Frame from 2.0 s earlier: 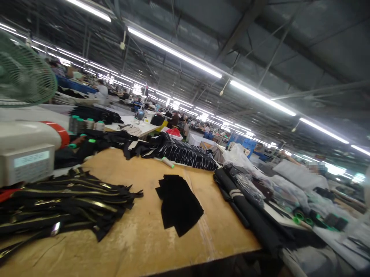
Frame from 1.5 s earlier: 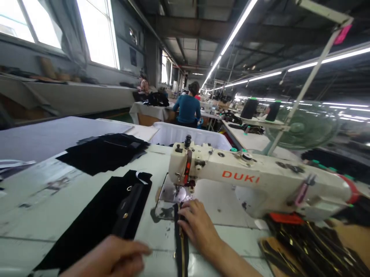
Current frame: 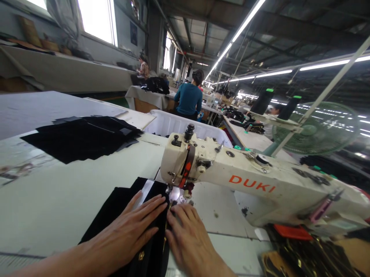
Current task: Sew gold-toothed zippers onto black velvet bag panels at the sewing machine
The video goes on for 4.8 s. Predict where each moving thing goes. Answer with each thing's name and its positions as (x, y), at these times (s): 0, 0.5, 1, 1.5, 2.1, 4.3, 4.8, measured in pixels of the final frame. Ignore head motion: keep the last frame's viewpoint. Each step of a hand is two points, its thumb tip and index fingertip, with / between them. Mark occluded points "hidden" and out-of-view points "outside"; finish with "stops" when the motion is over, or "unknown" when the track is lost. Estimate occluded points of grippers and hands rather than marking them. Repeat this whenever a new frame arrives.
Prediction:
black zipper with gold teeth: (165, 243) (165, 241) (166, 233) (165, 229) (166, 228) hidden hidden
black velvet panel with leather trim and white label: (130, 235) (129, 234) (132, 225) (132, 220) (133, 218) hidden hidden
left hand: (155, 228)/(170, 211) (152, 226)/(173, 207) (153, 222)/(170, 203) (150, 225)/(169, 203) (153, 219)/(170, 200) unknown
right hand: (166, 231)/(164, 213) (174, 221)/(167, 206) (172, 215)/(167, 198) (169, 217)/(167, 200) (173, 211)/(169, 199) unknown

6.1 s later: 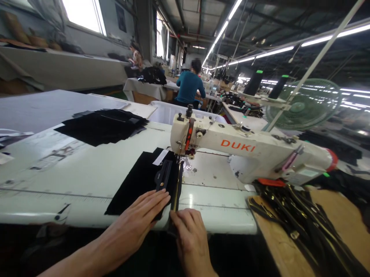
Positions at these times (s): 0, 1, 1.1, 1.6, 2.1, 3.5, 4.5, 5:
black zipper with gold teeth: (176, 195) (175, 201) (175, 201) (177, 191) (178, 183) (179, 186) (177, 182) (178, 167)
black velvet panel with leather trim and white label: (142, 186) (144, 190) (143, 190) (143, 187) (149, 174) (151, 171) (151, 167) (155, 157)
left hand: (152, 213)/(171, 197) (154, 246)/(176, 207) (152, 249)/(176, 207) (165, 214)/(180, 205) (163, 199)/(178, 188) (167, 211)/(183, 184) (168, 202)/(183, 180) (169, 188)/(182, 170)
right hand: (179, 223)/(168, 213) (194, 197)/(182, 189) (194, 185)/(185, 177) (186, 181)/(174, 173) (189, 172)/(182, 166) (186, 165)/(186, 167) (186, 175)/(178, 169) (184, 180)/(176, 177)

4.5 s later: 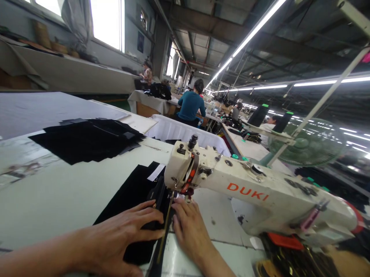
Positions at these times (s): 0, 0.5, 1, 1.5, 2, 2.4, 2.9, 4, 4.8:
black zipper with gold teeth: (165, 228) (170, 206) (171, 202) (169, 203) (170, 204) (171, 196) (174, 214) (168, 225) (167, 231)
black velvet panel with leather trim and white label: (133, 209) (143, 189) (145, 182) (145, 178) (147, 180) (138, 201) (192, 227) (199, 233) (199, 242)
plain black velvet panel: hidden hidden hidden hidden hidden hidden (88, 135) (90, 136) (76, 156)
left hand: outside/(174, 235) (152, 241)/(174, 211) (154, 234)/(172, 207) (155, 231)/(173, 204) (156, 221)/(170, 202) (155, 207)/(153, 195) (108, 150)/(107, 144) (111, 150)/(111, 146) (95, 168)/(102, 164)
right hand: (178, 217)/(170, 206) (176, 228)/(165, 223) (176, 223)/(167, 207) (177, 222)/(169, 204) (178, 221)/(168, 206) (184, 219)/(170, 212) (176, 244)/(179, 239) (178, 239)/(169, 223) (172, 242)/(168, 223)

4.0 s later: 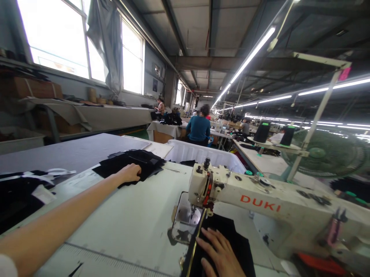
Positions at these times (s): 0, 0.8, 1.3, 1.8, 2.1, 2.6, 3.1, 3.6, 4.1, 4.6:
black zipper with gold teeth: (195, 242) (194, 247) (192, 260) (194, 245) (193, 257) (193, 254) (193, 243) stops
black velvet panel with leather trim and white label: (224, 252) (225, 259) (221, 276) outside outside (224, 271) (220, 256) (217, 247) stops
plain black velvet panel: (130, 166) (128, 181) (148, 263) (140, 273) (140, 270) (159, 257) (166, 240) (167, 234) stops
left hand: (143, 176)/(142, 172) (139, 190)/(141, 187) (152, 257)/(162, 250) (166, 256)/(175, 258) (168, 242)/(170, 250) (179, 258)/(186, 266) (182, 263)/(193, 227) (180, 250)/(195, 223) (181, 246)/(195, 222) (181, 247)/(196, 225)
right hand: (205, 258)/(195, 240) (200, 257)/(195, 239) (199, 263)/(192, 241) outside/(175, 273) outside (197, 248)/(193, 230) (193, 252)/(190, 234) (195, 242)/(193, 223) (198, 243)/(193, 222) (200, 235)/(196, 219)

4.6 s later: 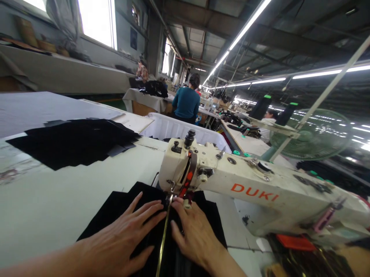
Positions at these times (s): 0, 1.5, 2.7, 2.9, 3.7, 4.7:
black zipper with gold teeth: (164, 235) (162, 232) (163, 226) stops
black velvet panel with leather trim and white label: (195, 239) (193, 235) (193, 229) stops
plain black velvet panel: (124, 233) (121, 229) (124, 224) stops
right hand: (173, 225)/(170, 206) (167, 231)/(164, 218) (163, 229)/(165, 214) stops

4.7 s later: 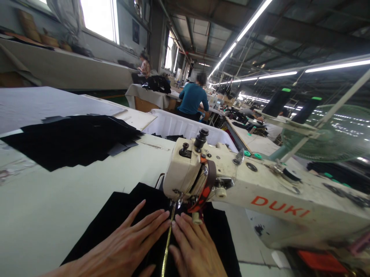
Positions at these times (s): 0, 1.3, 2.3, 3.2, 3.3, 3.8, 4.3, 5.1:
black zipper with gold teeth: (168, 242) (169, 245) (169, 261) (170, 262) (167, 262) (169, 263) (171, 262) (166, 273)
black velvet panel with leather trim and white label: (203, 248) (204, 250) outside outside outside outside outside outside
plain black velvet panel: (121, 235) (126, 242) outside outside outside outside (98, 273) outside
left hand: (145, 253)/(174, 224) (151, 250)/(178, 220) outside outside outside outside outside outside
right hand: (169, 242)/(170, 224) (175, 234)/(172, 215) outside outside outside outside outside outside

